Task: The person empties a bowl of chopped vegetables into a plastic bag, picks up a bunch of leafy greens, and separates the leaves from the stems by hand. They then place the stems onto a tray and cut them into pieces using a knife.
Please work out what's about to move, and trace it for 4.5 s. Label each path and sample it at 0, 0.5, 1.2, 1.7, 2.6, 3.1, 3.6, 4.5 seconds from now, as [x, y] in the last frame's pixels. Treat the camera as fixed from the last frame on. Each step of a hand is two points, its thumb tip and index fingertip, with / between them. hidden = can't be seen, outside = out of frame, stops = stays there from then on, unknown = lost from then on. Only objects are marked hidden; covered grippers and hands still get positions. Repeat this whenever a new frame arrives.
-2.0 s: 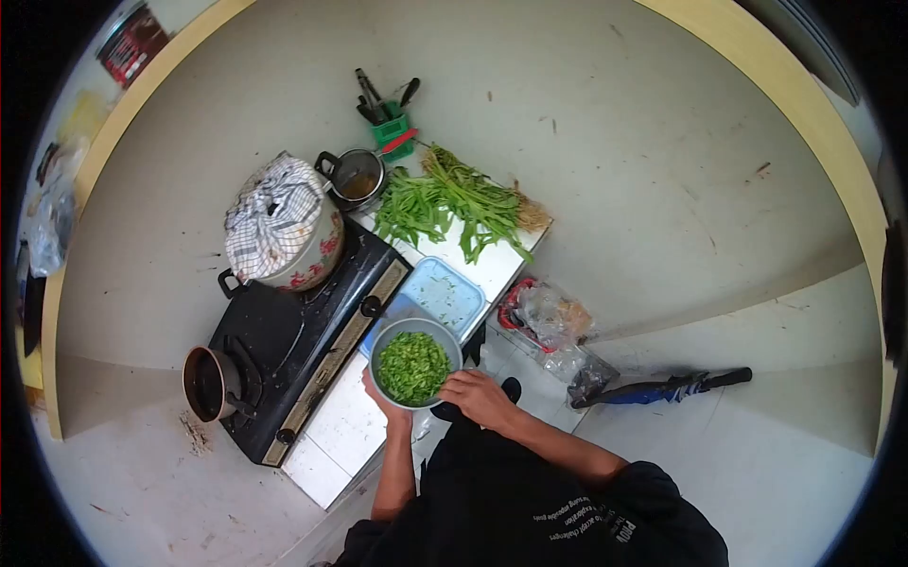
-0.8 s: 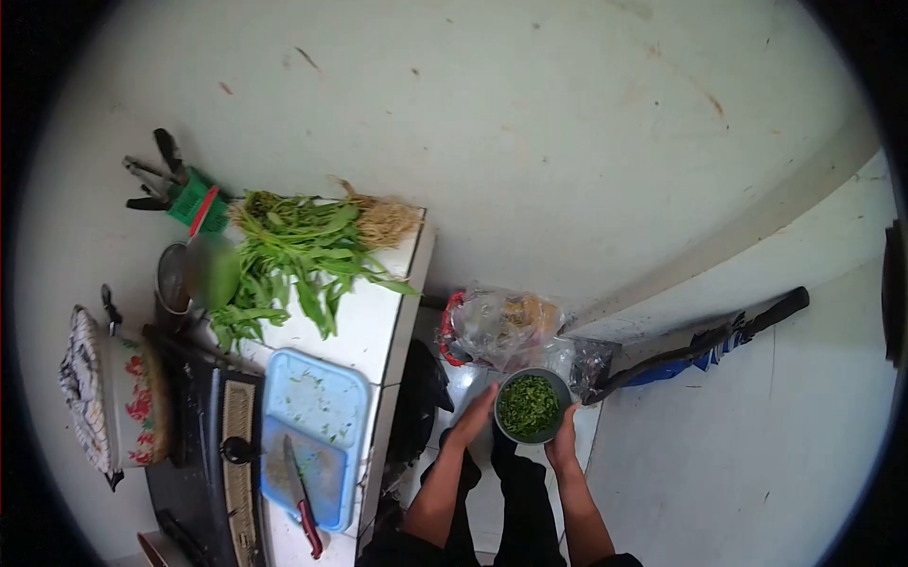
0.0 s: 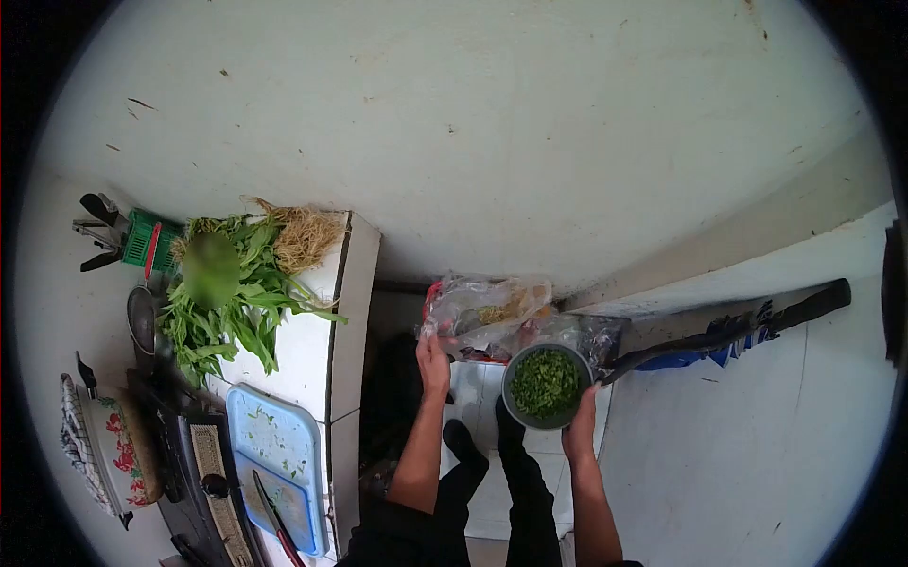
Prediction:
gray bowl: [548, 386] [519, 315] [498, 318] [486, 315] [479, 307] [494, 308] [470, 307] [483, 311]
clear plastic bag: [485, 315] [459, 314] [462, 312] [461, 310] [447, 310] [454, 326] stops
left hand: [432, 328]/[440, 320] [448, 327]/[445, 324] [441, 344]/[432, 323] [444, 344]/[436, 319] [432, 339]/[418, 315] [435, 342]/[420, 322] [471, 319]/[485, 301] [459, 310]/[478, 310]
right hand: [596, 386]/[575, 373] [561, 311]/[555, 305] [523, 304]/[532, 307] [476, 325]/[507, 305] [465, 333]/[479, 302] [526, 311]/[539, 296] [485, 319]/[502, 288] [482, 326]/[506, 292]

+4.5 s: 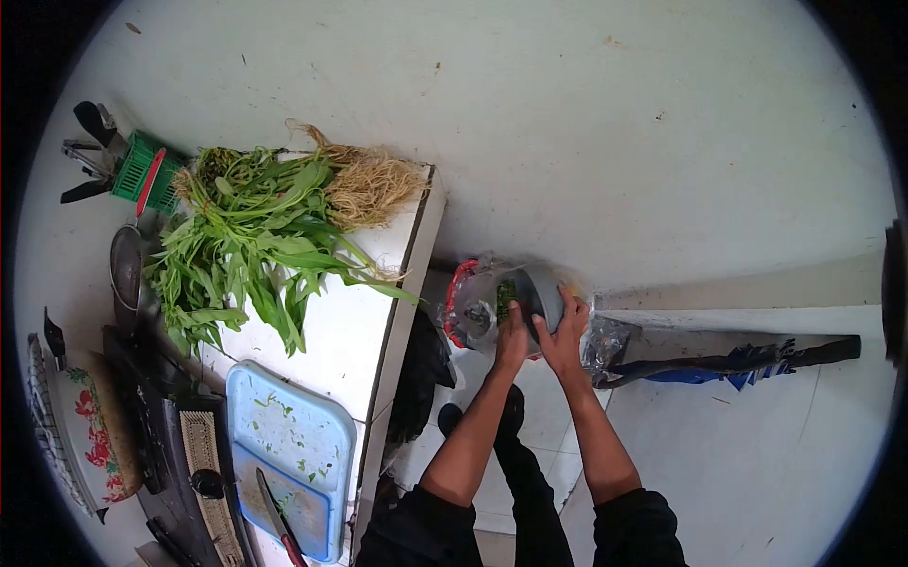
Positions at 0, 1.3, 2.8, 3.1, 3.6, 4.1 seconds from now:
gray bowl: [536, 303] [432, 517] outside [293, 564] outside outside
bunch of leafy greens with roots: [295, 221] [295, 221] [295, 221] [295, 221] [295, 221] [260, 216]
left hand: [511, 299]/[522, 300] outside/[365, 550] outside outside outside outside
right hand: [532, 319]/[563, 287] [488, 549]/[489, 497] outside outside [158, 308]/[156, 291] [228, 238]/[231, 213]

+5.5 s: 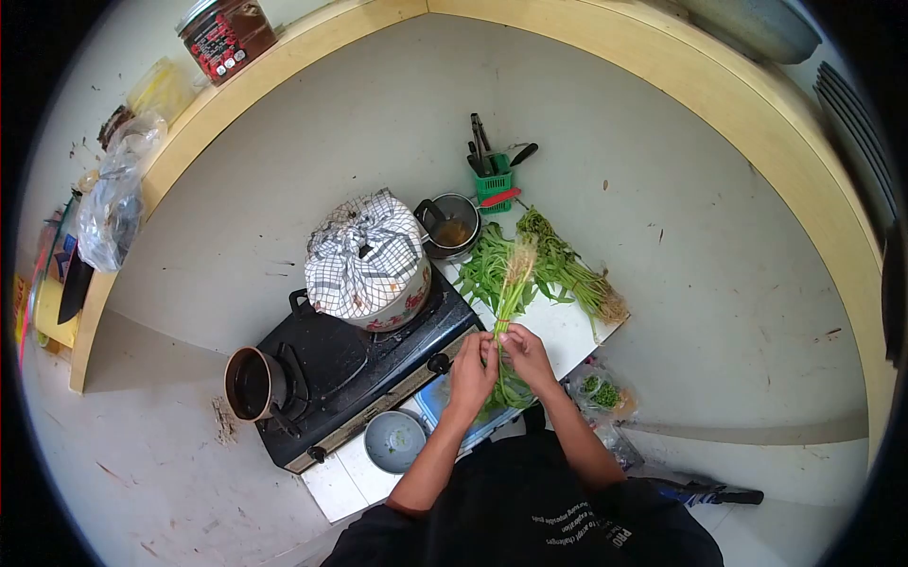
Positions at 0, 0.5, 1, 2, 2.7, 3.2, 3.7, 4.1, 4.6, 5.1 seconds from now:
bunch of leafy greens with roots: [504, 318] [512, 327] [520, 325] [522, 337] [519, 341] [567, 324] [552, 309] [543, 296] [548, 304] [548, 309]
left hand: [494, 347]/[491, 338] [505, 333]/[503, 327] [504, 329]/[504, 326] [499, 330]/[500, 328] [478, 305]/[477, 309] [490, 295]/[487, 293] [540, 314]/[538, 317] [540, 310]/[537, 307] [544, 324]/[536, 322] [539, 322]/[533, 319]
right hand: [502, 335]/[497, 332] [511, 346]/[509, 336] [516, 342]/[516, 331] [521, 349]/[517, 347] [522, 354]/[518, 360] [565, 336]/[558, 344] [548, 318]/[537, 320] [542, 304]/[540, 307] [547, 311]/[549, 308] [549, 291]/[550, 285]

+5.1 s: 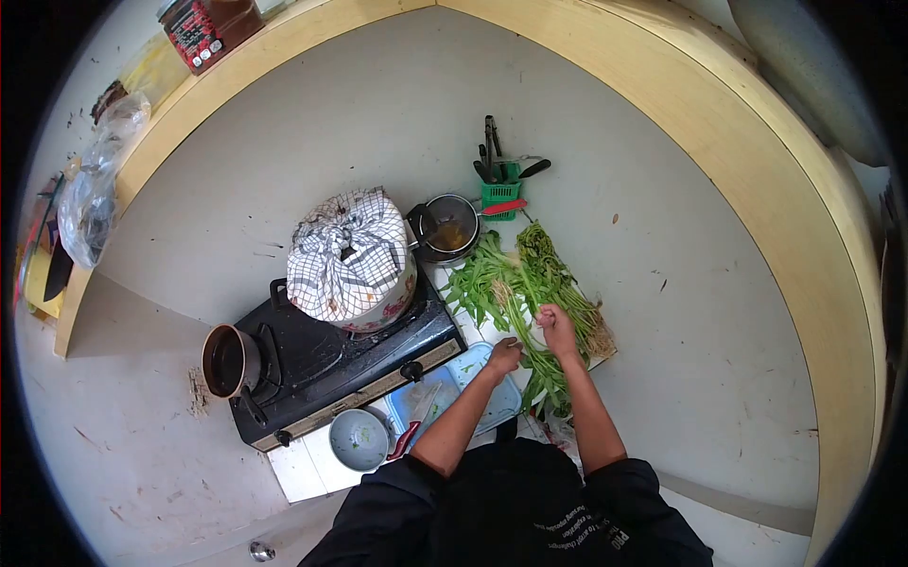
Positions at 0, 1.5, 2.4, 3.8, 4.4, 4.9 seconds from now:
pair of leafy green stalks: hidden [478, 310] [427, 384] [422, 383] [409, 396] [402, 427]
left hand: [521, 345]/[516, 339] [489, 313]/[501, 315] [434, 370]/[439, 377] [414, 350]/[428, 355] [394, 364]/[413, 367] [405, 405]/[422, 411]
right hand: [537, 316]/[539, 309] [493, 340]/[493, 329] [527, 332]/[528, 333] [440, 390]/[439, 385] [424, 407]/[418, 403] [413, 389]/[408, 387]

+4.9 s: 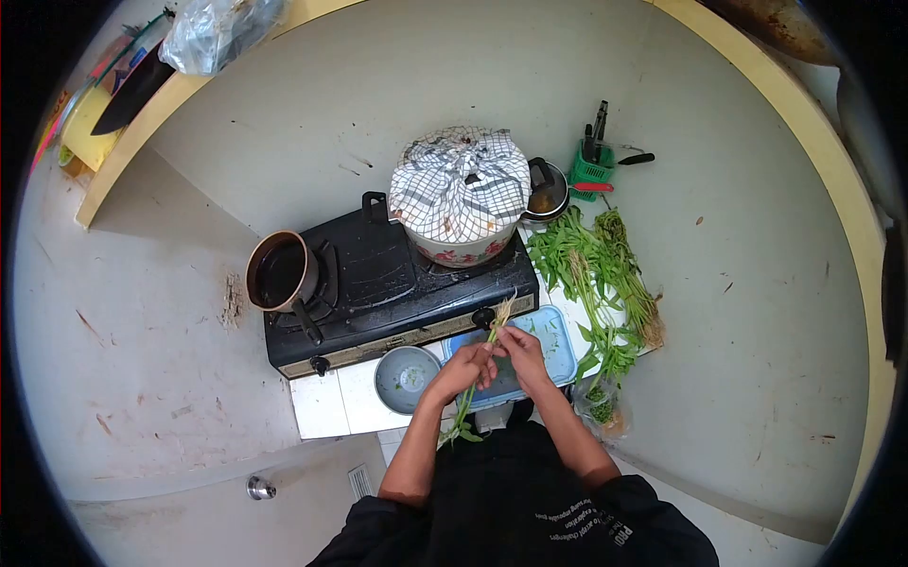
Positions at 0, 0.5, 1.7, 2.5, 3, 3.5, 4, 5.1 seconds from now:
red-handled knife: hidden hidden [499, 386] [545, 373] [532, 374] [532, 378] [524, 384] [522, 375]
pair of leafy green stalks: [477, 369] [468, 373] [454, 374] [452, 373] [451, 375] [450, 380] [454, 387] [456, 386]
left hand: [490, 345]/[501, 356] [474, 366]/[484, 365] [458, 374]/[459, 376] [504, 357]/[505, 351] [503, 359]/[506, 352] [496, 359]/[500, 355] [505, 356]/[506, 351] [505, 357]/[506, 353]
right hand: [498, 331]/[490, 329] [493, 339]/[486, 341] [482, 392]/[486, 393] [532, 387]/[536, 385] [521, 393]/[529, 390] [522, 396]/[529, 393] [517, 400]/[525, 396] [514, 393]/[523, 389]

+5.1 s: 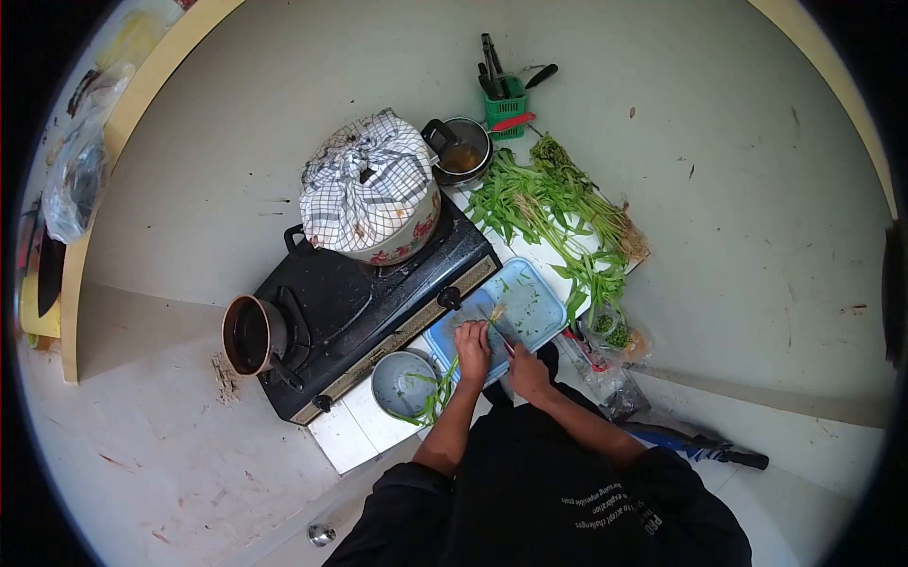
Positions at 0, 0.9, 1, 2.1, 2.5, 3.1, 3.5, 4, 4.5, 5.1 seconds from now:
red-handled knife: [506, 342] [517, 323] [513, 321] [479, 325] [493, 323] [519, 315] [514, 319] [496, 308] [470, 320] [460, 365]
pair of leafy green stalks: [448, 376] [417, 359] [420, 363] [422, 359] [422, 359] [422, 359] [422, 359] [419, 360] [405, 354] [464, 318]
cut root ends: [498, 312] [498, 312] [498, 312] [501, 308] [578, 306] [646, 341] hidden hidden hidden hidden
left hand: [485, 328]/[485, 324] [461, 329]/[458, 326] [467, 332]/[463, 328] [468, 348]/[473, 354] [482, 343]/[486, 351] [504, 337]/[503, 346] [510, 344]/[497, 340] [494, 356]/[481, 340] [469, 371]/[458, 359] [477, 324]/[485, 327]
right hand: [508, 361]/[517, 353] [516, 346]/[520, 344] [511, 343]/[508, 342] [513, 309]/[499, 303] [576, 307]/[575, 303] [649, 338]/[656, 331] [615, 327]/[609, 330] [468, 346]/[465, 333] [437, 353]/[433, 349] [513, 332]/[509, 326]

